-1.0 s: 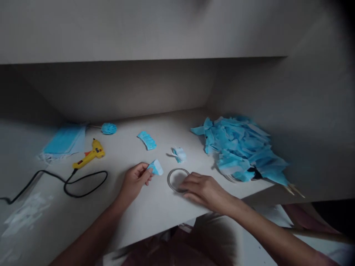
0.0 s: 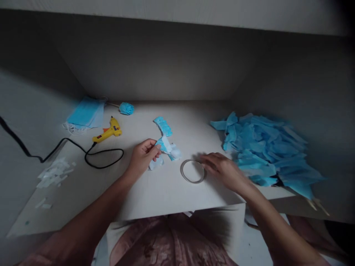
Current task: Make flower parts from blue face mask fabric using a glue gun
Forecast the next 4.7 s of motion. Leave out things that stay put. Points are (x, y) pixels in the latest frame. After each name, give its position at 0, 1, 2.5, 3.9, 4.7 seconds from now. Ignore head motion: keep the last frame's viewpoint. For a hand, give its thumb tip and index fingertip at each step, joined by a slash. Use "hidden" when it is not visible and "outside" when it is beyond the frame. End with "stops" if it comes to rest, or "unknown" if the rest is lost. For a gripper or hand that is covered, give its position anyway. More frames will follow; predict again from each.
larger thin tape roll: (193, 171) (171, 149) (170, 147) (170, 148) (167, 146)
heap of blue mask scraps: (265, 151) (265, 151) (265, 151) (274, 131) (275, 148)
right hand: (202, 164)/(198, 159) (177, 139)/(173, 138) (270, 146)/(261, 149) (248, 128)/(246, 132) (210, 172)/(207, 175)

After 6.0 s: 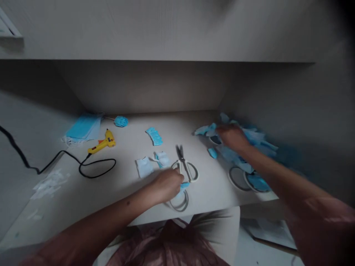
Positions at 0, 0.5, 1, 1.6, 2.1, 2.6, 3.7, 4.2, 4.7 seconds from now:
blue and white mask fabric piece: (184, 186) (171, 184) (158, 169) (143, 159) (142, 158) (141, 156) (139, 158) stops
larger thin tape roll: (178, 199) (165, 195) (151, 181) (138, 171) (137, 171) (136, 170) (134, 174) stops
smaller thin tape roll: (216, 138) (216, 138) (214, 137) (199, 139) (195, 160) stops
small folded blue petal: (212, 153) (212, 153) (212, 153) (212, 153) (198, 150) (182, 146) (174, 155) stops
left hand: (177, 183)/(178, 188) (165, 183)/(166, 188) (155, 169)/(149, 172) (141, 159)/(137, 165) (140, 159)/(135, 164) (140, 158)/(134, 164) (136, 157)/(131, 166) stops

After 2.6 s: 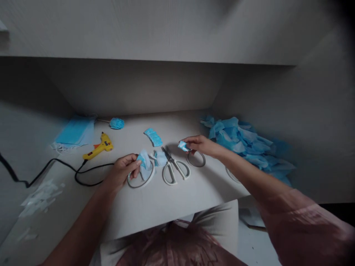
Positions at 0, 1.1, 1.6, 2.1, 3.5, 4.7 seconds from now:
blue and white mask fabric piece: (144, 159) (142, 161) (142, 161) (142, 161) (135, 151) (137, 153)
larger thin tape roll: (140, 173) (138, 178) (138, 176) (138, 177) (136, 164) (136, 167)
small folded blue petal: (183, 146) (170, 149) stops
heap of blue mask scraps: (247, 147) hidden hidden (239, 144) (250, 150) (250, 150)
left hand: (144, 161)/(138, 167) (140, 160)/(134, 170) (141, 160)/(136, 168) (140, 159)/(135, 168) (134, 153)/(131, 159) (136, 155)/(132, 162)

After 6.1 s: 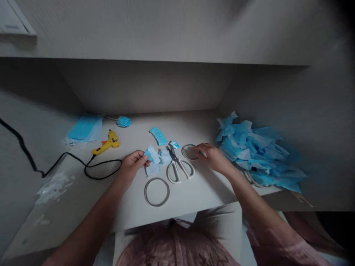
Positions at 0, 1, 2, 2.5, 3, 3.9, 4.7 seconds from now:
blue and white mask fabric piece: (151, 155) (151, 153) (164, 165) (162, 167) (156, 159) (161, 164) (159, 160)
smaller thin tape roll: (191, 151) (155, 140) (157, 150) (160, 152) (155, 148) (161, 152) (158, 147)
white-handled scissors: (176, 163) (177, 164) (177, 152) (192, 139) (184, 158) (179, 160) (186, 160)
left hand: (150, 156)/(148, 160) (148, 154)/(146, 158) (156, 168)/(158, 172) (155, 168)/(156, 171) (149, 160)/(146, 165) (155, 165)/(154, 170) (152, 161)/(152, 165)
right hand: (196, 154)/(191, 150) (177, 171)/(180, 162) (171, 158)/(174, 140) (179, 151)/(182, 133) (179, 170)/(181, 150) (175, 164)/(176, 159) (183, 166)/(184, 155)

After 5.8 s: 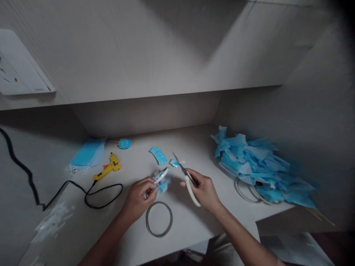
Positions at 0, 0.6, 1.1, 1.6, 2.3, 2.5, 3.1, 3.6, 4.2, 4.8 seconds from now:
blue and white mask fabric piece: (162, 185) (155, 184) (152, 177) (147, 170) (152, 174) (158, 180) (155, 176) (156, 179) (159, 177) (158, 180)
smaller thin tape roll: (161, 176) (161, 173) (181, 162) (197, 157) stops
white-handled scissors: (187, 177) (199, 194) (199, 199) stops
left hand: (155, 188)/(155, 194) (150, 185)/(146, 189) (151, 178)/(150, 179) (145, 172)/(142, 177) (151, 176)/(148, 182) (155, 181)/(152, 186) (155, 179)/(151, 185) (157, 181)/(153, 187) (157, 181)/(155, 188) (159, 183)/(155, 189)
right hand: (184, 179)/(183, 173) (198, 192)/(196, 190) (184, 168)/(184, 175) (193, 179)/(189, 180) (188, 178)/(182, 172) (169, 184)/(159, 174) (160, 181)/(159, 182) (160, 181)/(162, 181) (161, 181)/(157, 166) (161, 182)/(156, 169)

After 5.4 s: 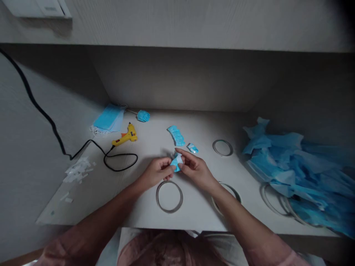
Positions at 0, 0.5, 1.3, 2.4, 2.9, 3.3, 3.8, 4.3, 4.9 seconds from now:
blue and white mask fabric piece: (176, 162) (176, 161) (177, 170) (176, 163) stops
right hand: (178, 164)/(174, 149) (179, 164)/(176, 147) (180, 165)/(178, 166) (183, 161)/(177, 151) (181, 163)/(177, 152) (181, 163)/(176, 153) (179, 166)/(175, 154) (180, 166)/(175, 154) (180, 164)/(176, 151)

